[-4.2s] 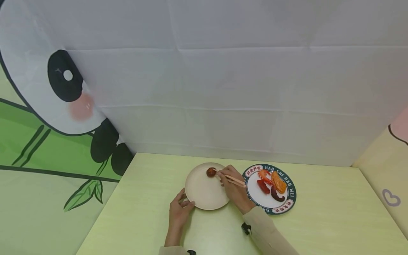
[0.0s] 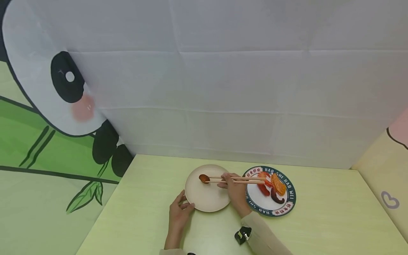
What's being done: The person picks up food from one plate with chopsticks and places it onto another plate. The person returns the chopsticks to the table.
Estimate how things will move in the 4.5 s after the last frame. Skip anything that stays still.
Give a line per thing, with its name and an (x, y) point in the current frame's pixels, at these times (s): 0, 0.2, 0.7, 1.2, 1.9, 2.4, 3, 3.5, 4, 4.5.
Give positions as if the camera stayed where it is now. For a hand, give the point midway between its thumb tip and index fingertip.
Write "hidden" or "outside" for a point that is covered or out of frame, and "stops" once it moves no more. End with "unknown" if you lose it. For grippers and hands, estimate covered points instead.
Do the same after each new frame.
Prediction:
brown mushroom: (204, 178) (207, 177) (211, 177) (216, 176) (221, 178) (227, 178) (230, 179) (235, 179) (241, 178) (246, 179)
pair of wooden chopsticks: (234, 180) (238, 180) (244, 181) (250, 182) (256, 186) (261, 188) (265, 190) (272, 191) (279, 193) (284, 195)
right hand: (218, 174) (222, 172) (227, 173) (232, 174) (238, 176) (243, 178) (248, 179) (254, 179) (259, 180) (265, 181)

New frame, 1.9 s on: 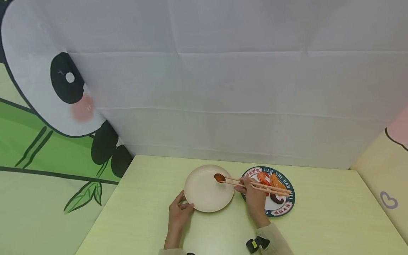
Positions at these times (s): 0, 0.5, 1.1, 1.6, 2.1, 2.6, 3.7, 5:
brown mushroom: (219, 178) (225, 178) (229, 179) (234, 179) (240, 179) (244, 179) (253, 182) (261, 185)
pair of wooden chopsticks: (254, 186) (260, 188) (264, 190) (271, 191) (278, 193) (283, 195) (291, 200) (302, 205)
right hand: (237, 176) (242, 178) (246, 179) (253, 179) (258, 180) (264, 181) (271, 185) (281, 189)

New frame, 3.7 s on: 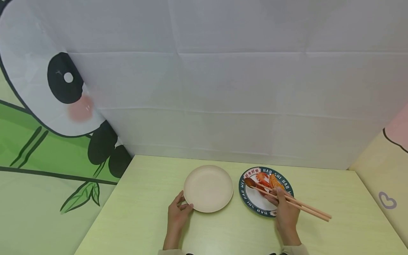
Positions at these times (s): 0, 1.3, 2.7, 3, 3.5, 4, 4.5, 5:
brown mushroom: (251, 183) (259, 186) (259, 193) (258, 195) (258, 197) (259, 199) stops
pair of wooden chopsticks: (289, 200) (301, 206) (296, 208) (293, 207) (292, 207) (292, 208) (294, 209) (300, 211)
right hand: (270, 185) (279, 189) (272, 194) (270, 194) (268, 195) (268, 195) (270, 196) (275, 198)

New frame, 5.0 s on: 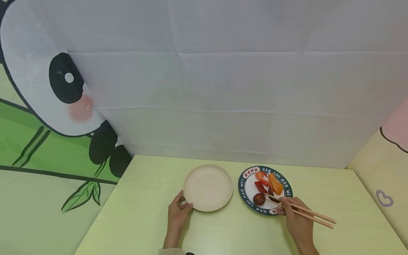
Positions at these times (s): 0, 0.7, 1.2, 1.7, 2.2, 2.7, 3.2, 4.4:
pair of wooden chopsticks: (298, 210) (304, 212) (305, 212) (301, 212) (298, 213) (292, 214) (282, 218) (267, 221)
right hand: (274, 196) (279, 197) (280, 196) (276, 196) (272, 196) (266, 197) (254, 201) (242, 208)

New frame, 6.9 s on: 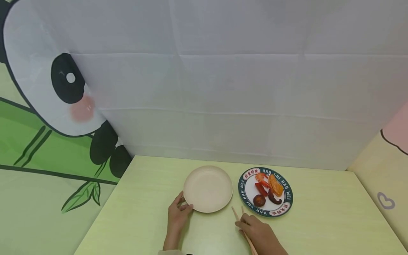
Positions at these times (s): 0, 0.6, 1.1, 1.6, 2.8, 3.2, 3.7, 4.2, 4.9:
pair of wooden chopsticks: (246, 232) (242, 233) (239, 233) stops
right hand: (231, 227) (225, 239) (222, 243) (221, 247) (222, 246) (223, 247) (223, 248) stops

